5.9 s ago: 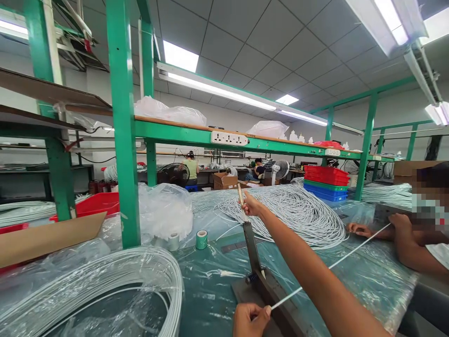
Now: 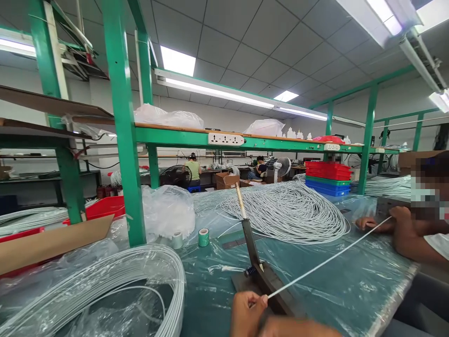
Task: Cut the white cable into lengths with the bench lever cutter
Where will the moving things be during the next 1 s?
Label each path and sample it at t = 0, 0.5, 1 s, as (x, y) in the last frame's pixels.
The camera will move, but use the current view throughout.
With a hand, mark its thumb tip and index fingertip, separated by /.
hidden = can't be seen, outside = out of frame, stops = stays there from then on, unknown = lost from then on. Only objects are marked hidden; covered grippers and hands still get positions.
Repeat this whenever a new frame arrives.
bench cutter lever with blade: (246, 222) (245, 221) (259, 222)
white cable: (302, 277) (293, 280) (299, 273)
left hand: (267, 291)/(267, 309) (263, 293)/(257, 308) (262, 292)/(259, 308)
right hand: (235, 296)/(240, 316) (240, 194)/(239, 202) (268, 187)/(257, 200)

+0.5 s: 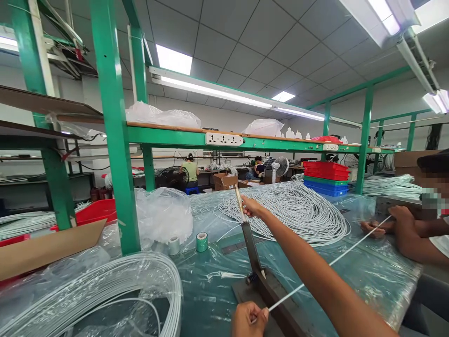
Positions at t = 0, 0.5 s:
bench cutter lever with blade: (246, 225) (261, 227)
white cable: (298, 289) (305, 282)
right hand: (240, 197)/(239, 205) (270, 190)/(258, 204)

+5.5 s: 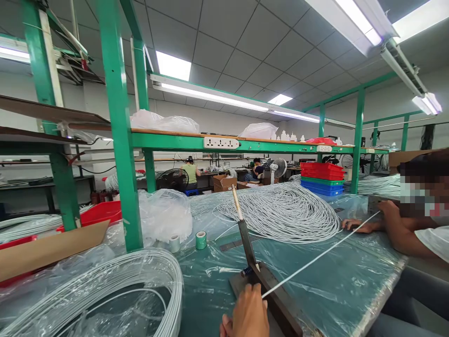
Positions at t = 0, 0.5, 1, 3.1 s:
bench cutter lever with blade: (242, 223) (242, 223) (242, 222) (261, 230)
white cable: (298, 271) (301, 274) (289, 279) (243, 274)
left hand: (260, 301)/(260, 285) (264, 298)/(263, 310) (261, 296)/(256, 307) (242, 281)/(240, 297)

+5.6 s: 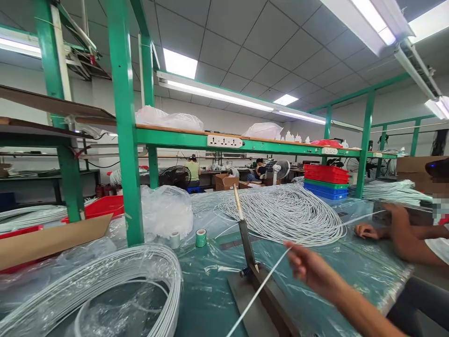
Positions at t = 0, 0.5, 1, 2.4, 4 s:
bench cutter lever with blade: (243, 224) (243, 224) (243, 224) (288, 261) (288, 257)
white cable: (274, 269) (292, 277) (300, 280) (281, 290) (253, 277)

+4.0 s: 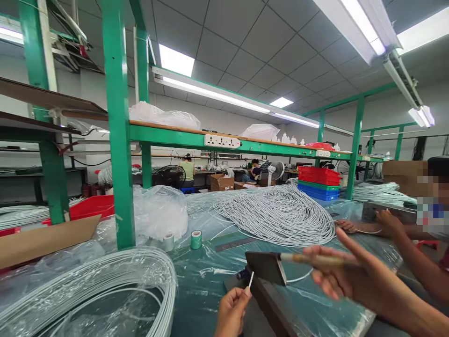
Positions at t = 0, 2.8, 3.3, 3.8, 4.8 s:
bench cutter lever with blade: (288, 258) (240, 225) (240, 225) (240, 225) (243, 222)
white cable: (251, 280) (266, 274) (296, 278) (302, 274) (291, 279)
right hand: (335, 232)/(305, 255) (282, 247)/(280, 254) unknown

